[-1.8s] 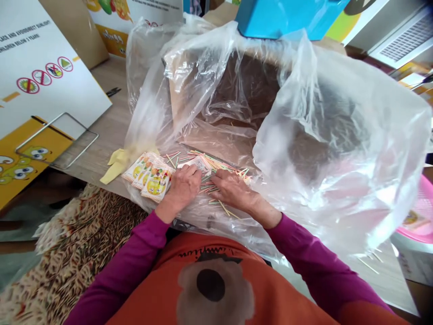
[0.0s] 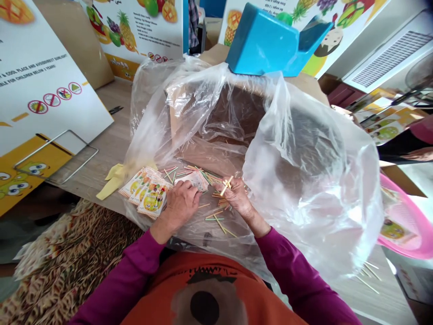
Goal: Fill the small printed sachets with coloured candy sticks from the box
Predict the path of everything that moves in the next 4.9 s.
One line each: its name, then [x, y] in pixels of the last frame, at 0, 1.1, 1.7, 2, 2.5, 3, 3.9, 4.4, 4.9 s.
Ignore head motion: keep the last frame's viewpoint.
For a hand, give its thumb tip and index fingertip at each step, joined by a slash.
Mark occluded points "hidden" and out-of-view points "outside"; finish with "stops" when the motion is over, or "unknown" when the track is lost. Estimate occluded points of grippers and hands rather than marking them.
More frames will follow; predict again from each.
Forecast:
small printed sachet: [196, 181] [196, 181] [196, 181] [194, 182] [204, 182] [198, 184] [160, 194] [157, 199] [157, 199]
bunch of coloured candy sticks: [227, 185] [247, 162] [227, 164] [227, 169] [232, 175] [215, 180] hidden hidden hidden
left hand: [197, 192]/[195, 197] [190, 192]/[192, 196] [189, 193]/[192, 198] [188, 188]/[190, 194] [207, 189]/[207, 192] [212, 191]/[210, 194] [154, 188]/[157, 182] [194, 196]/[195, 192] [212, 233]/[215, 242]
right hand: [215, 180]/[225, 190] [237, 150]/[224, 157] [212, 158]/[209, 168] [214, 168]/[206, 167] [218, 171]/[199, 175] [202, 191]/[191, 176] unknown

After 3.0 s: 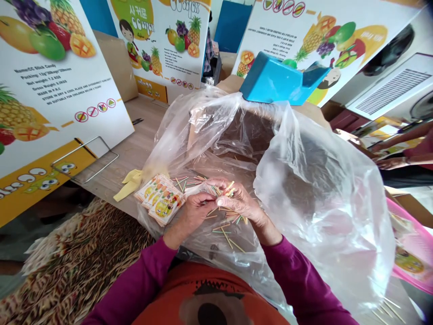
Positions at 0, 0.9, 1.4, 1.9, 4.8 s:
small printed sachet: [210, 193] [170, 201] [169, 205] stops
bunch of coloured candy sticks: hidden hidden hidden [237, 206] [249, 183]
left hand: [222, 202]/[219, 205] [166, 195]/[169, 189] [202, 206]/[202, 203] [218, 246]/[220, 256] [199, 200]/[202, 205]

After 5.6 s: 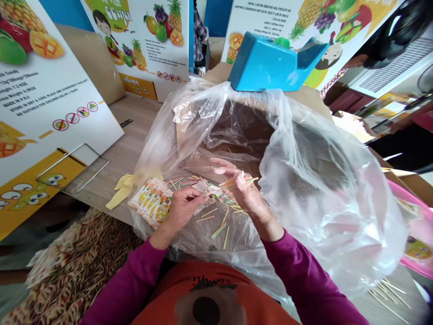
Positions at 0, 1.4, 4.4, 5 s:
small printed sachet: [206, 193] [207, 199] [163, 210] [163, 210]
small printed sachet: hidden hidden [208, 193] [218, 201]
bunch of coloured candy sticks: [238, 181] [214, 201] hidden hidden
bunch of coloured candy sticks: hidden hidden [243, 182] [232, 191]
left hand: [207, 196]/[203, 200] [212, 203]/[211, 202] [204, 196]/[203, 206] [220, 209]/[212, 219]
right hand: [237, 175]/[211, 175] [221, 198]/[209, 164] [235, 177]/[218, 169] [225, 189]/[204, 198]

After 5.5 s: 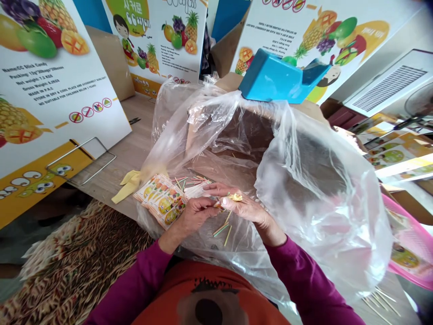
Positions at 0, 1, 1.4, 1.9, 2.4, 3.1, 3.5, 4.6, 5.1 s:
small printed sachet: [218, 202] [181, 212] [182, 209] [178, 208] stops
bunch of coloured candy sticks: hidden hidden hidden hidden [223, 225] [220, 215] [222, 215] hidden [227, 202]
left hand: [223, 210]/[219, 215] [175, 214]/[175, 221] [176, 213]/[179, 202] [184, 212]/[189, 212] [200, 211]/[201, 212] [200, 202]/[198, 206] [201, 208]/[200, 209] [200, 206]/[201, 208] [200, 204]/[203, 203]
right hand: [222, 203]/[201, 200] [237, 231]/[221, 220] [216, 220]/[212, 215] [223, 216]/[220, 215] unknown

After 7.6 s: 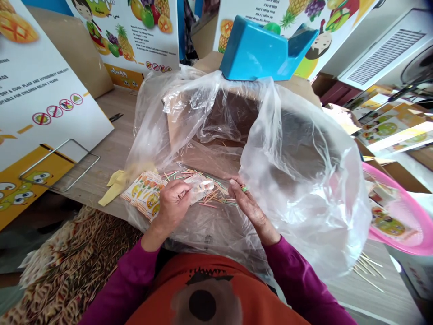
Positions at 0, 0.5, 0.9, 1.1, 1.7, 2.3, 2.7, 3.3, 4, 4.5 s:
small printed sachet: [198, 189] [207, 196] [207, 194] [210, 197] [193, 217] [192, 226] [199, 217] [206, 205] [203, 213] [173, 209]
bunch of coloured candy sticks: [244, 189] [248, 185] [235, 190] [229, 193] hidden hidden hidden hidden hidden hidden
few coloured candy sticks: hidden hidden hidden hidden hidden [209, 195] [218, 185] [218, 201] hidden hidden
left hand: [192, 187]/[192, 194] [206, 199]/[199, 205] [207, 202]/[202, 206] [212, 205]/[208, 204] [195, 222]/[192, 219] [195, 233]/[192, 229] [198, 224]/[196, 221] [209, 210]/[207, 207] [207, 213]/[207, 213] [168, 208]/[172, 209]
right hand: [227, 187]/[221, 183] [232, 171]/[214, 175] [230, 177]/[203, 189] [215, 188]/[197, 200] [209, 208]/[206, 209] [209, 198]/[207, 196] [220, 189]/[214, 194] [226, 203]/[224, 199] [209, 212]/[199, 210] [188, 223]/[177, 214]

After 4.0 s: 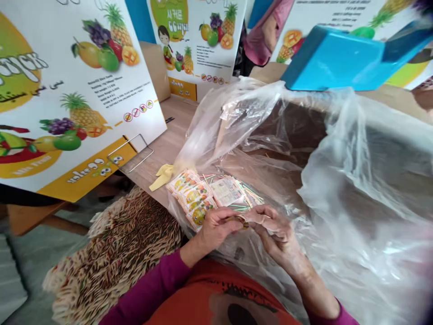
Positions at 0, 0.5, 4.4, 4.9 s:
small printed sachet: [240, 221] [205, 210] [204, 203] [204, 203]
left hand: [246, 222]/[244, 222] [202, 207]/[206, 208] [225, 198]/[225, 205] [223, 198]/[225, 205]
right hand: [249, 221]/[238, 217] [220, 227]/[210, 215] unknown

